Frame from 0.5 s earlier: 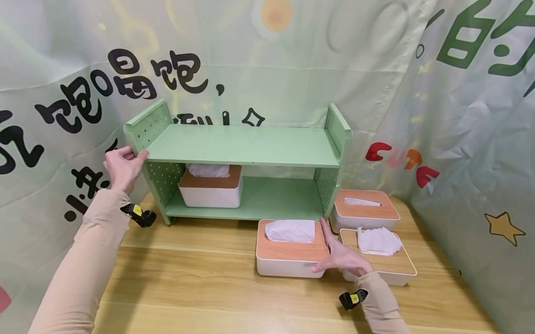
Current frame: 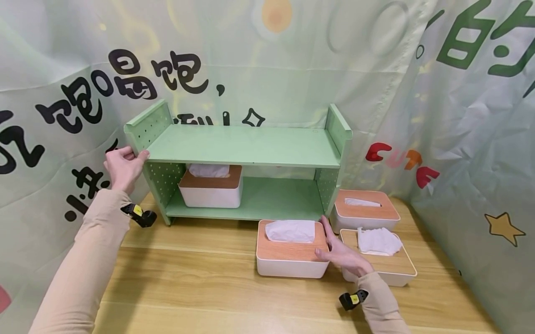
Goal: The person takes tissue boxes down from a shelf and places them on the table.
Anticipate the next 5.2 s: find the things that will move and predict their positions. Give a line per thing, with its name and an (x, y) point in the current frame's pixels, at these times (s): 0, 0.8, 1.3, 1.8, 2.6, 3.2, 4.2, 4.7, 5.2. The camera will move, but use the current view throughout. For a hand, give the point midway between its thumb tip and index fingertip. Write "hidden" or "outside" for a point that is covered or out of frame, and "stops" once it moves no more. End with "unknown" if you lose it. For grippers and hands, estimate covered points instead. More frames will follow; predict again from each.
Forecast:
right hand: (323, 233) (321, 220) (298, 207) (263, 189) (241, 177) (238, 177) stops

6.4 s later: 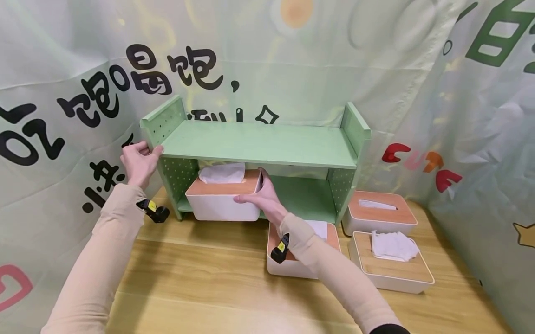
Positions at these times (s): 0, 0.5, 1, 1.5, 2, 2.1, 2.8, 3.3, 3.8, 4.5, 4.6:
white tissue box with wooden lid: (223, 196) (223, 201) (220, 208) (220, 215) (221, 224) (219, 226) (215, 233) (216, 237) (215, 238) (217, 242) (217, 243)
right hand: (253, 182) (253, 188) (251, 195) (250, 203) (249, 212) (247, 214) (241, 221) (239, 225) (239, 227) (247, 238) (248, 240)

